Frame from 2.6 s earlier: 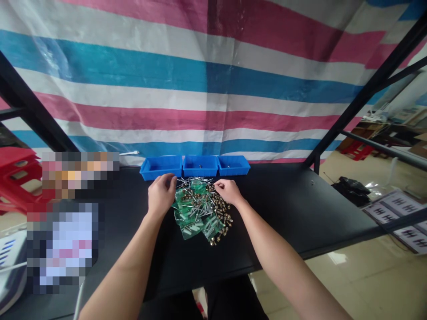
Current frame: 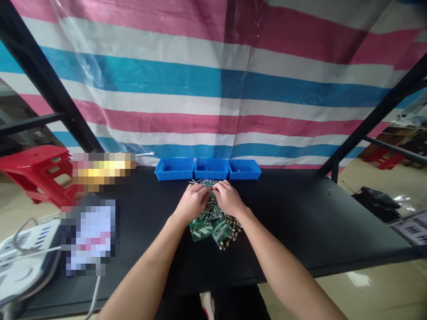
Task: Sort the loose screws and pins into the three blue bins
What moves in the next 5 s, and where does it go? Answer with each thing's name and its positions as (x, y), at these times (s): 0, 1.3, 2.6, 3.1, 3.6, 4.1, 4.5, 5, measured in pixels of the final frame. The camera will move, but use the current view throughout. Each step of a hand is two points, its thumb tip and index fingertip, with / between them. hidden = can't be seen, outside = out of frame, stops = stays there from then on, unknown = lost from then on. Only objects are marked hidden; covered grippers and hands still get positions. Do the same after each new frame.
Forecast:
long silver screw: hidden (209, 187) (216, 185) (247, 168) stops
left hand: (210, 194)/(212, 190) (209, 185)/(207, 187) (201, 181)/(199, 184) (189, 177)/(187, 180) (186, 182)/(188, 181) (187, 184)/(191, 183) (189, 185)/(191, 182) (185, 184)/(188, 185)
right hand: (213, 190)/(212, 193) (208, 191)/(207, 193) (219, 185)/(218, 189) (246, 170)/(246, 173) stops

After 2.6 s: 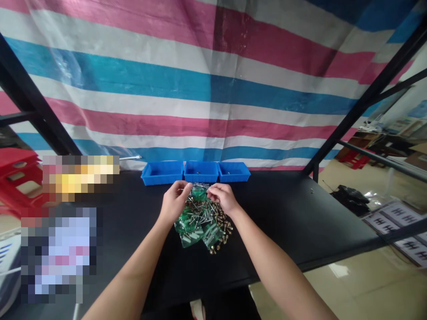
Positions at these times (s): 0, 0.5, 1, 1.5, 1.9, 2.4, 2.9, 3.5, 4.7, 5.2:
long silver screw: (206, 189) (237, 172) (236, 173) (236, 175) (236, 171) (236, 172) hidden hidden hidden hidden
long silver screw: hidden hidden hidden hidden hidden hidden hidden (203, 192) (238, 173) (236, 173)
left hand: (192, 185)/(189, 189) (179, 182)/(177, 185) (176, 187)/(177, 186) (177, 189)/(181, 187) (179, 190)/(181, 187) (174, 189)/(177, 190) (181, 185)/(180, 185) (205, 201)/(206, 188) (180, 182)/(175, 179) (182, 187)/(180, 185)
right hand: (210, 189)/(208, 193) (236, 173)/(236, 176) (235, 174)/(236, 178) (235, 174)/(236, 179) (236, 173)/(236, 176) (236, 173)/(236, 176) (231, 175)/(231, 177) (206, 192)/(205, 196) (238, 174)/(240, 179) (236, 177)/(236, 179)

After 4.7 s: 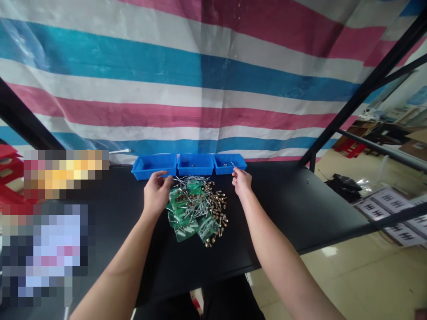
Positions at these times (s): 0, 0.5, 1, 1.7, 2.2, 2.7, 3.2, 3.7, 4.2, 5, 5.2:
long silver screw: hidden hidden hidden hidden hidden hidden hidden (200, 187) (223, 165) (232, 165) (235, 162)
left hand: (172, 177)/(167, 174) (174, 181)/(172, 180) (175, 181)/(173, 181) (177, 187)/(178, 185) (182, 189)/(180, 190) (181, 191)/(183, 191) (180, 190)/(182, 189) (190, 191)/(191, 186) (167, 177)/(166, 179) (169, 180)/(166, 181) (171, 180)/(169, 182)

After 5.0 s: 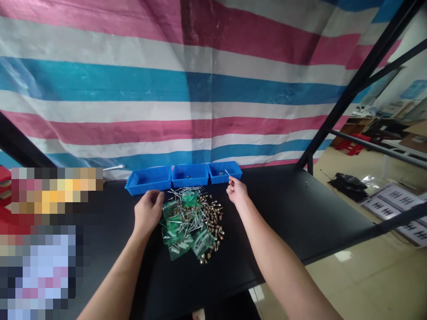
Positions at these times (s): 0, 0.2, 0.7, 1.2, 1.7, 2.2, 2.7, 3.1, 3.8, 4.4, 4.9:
long silver screw: hidden hidden hidden hidden hidden hidden hidden (192, 202) (224, 172) (229, 173) (228, 173)
left hand: (163, 194)/(161, 195) (165, 194)/(164, 196) (164, 193)/(163, 196) (167, 198)/(166, 194) (167, 200)/(171, 195) (168, 197)/(171, 194) (176, 197)/(175, 198) (184, 200)/(184, 204) (166, 191)/(166, 193) stops
right hand: (229, 177)/(232, 179) (229, 175)/(232, 179) (227, 175)/(229, 180) (228, 174)/(228, 179) (205, 194)/(202, 192) (202, 198)/(199, 198) (200, 196)/(196, 192) (194, 202)/(192, 206) (223, 176)/(224, 180) (228, 175)/(230, 178) (228, 174)/(231, 180)

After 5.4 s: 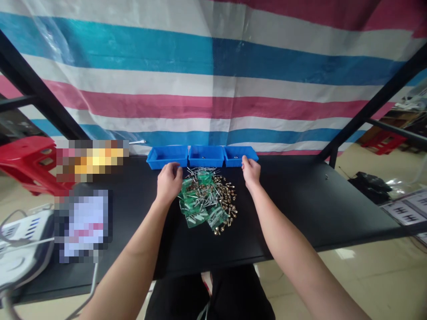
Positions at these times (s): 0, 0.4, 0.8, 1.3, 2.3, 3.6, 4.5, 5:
left hand: (181, 168)/(181, 166) (185, 172)/(188, 168) (185, 171)/(189, 169) (186, 170)/(189, 170) (204, 179)/(201, 187) (183, 169)/(181, 166) (184, 174)/(186, 171) (185, 174)/(189, 172)

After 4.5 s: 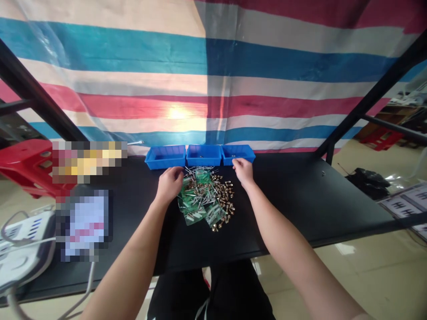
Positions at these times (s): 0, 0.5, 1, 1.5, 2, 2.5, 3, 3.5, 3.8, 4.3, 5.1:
long silver screw: hidden hidden hidden hidden hidden (223, 154) (241, 157) hidden hidden hidden hidden
left hand: (182, 173)/(184, 170) (183, 173)/(187, 171) (188, 172)/(190, 170) (204, 180)/(203, 178) (201, 177)/(199, 181) (188, 168)/(186, 179) (186, 167)/(186, 173) (187, 170)/(185, 172) (187, 172)/(186, 173) (186, 172)/(186, 174) (201, 179)/(200, 186)
right hand: (232, 160)/(232, 164) (219, 172)/(216, 173) (220, 172)/(220, 175) (208, 177)/(209, 182) (205, 182)/(207, 185) (225, 160)/(225, 163) (240, 155)/(240, 158) (228, 164)/(224, 164) (222, 170)/(215, 168) (222, 174)/(219, 176) (210, 176)/(206, 177)

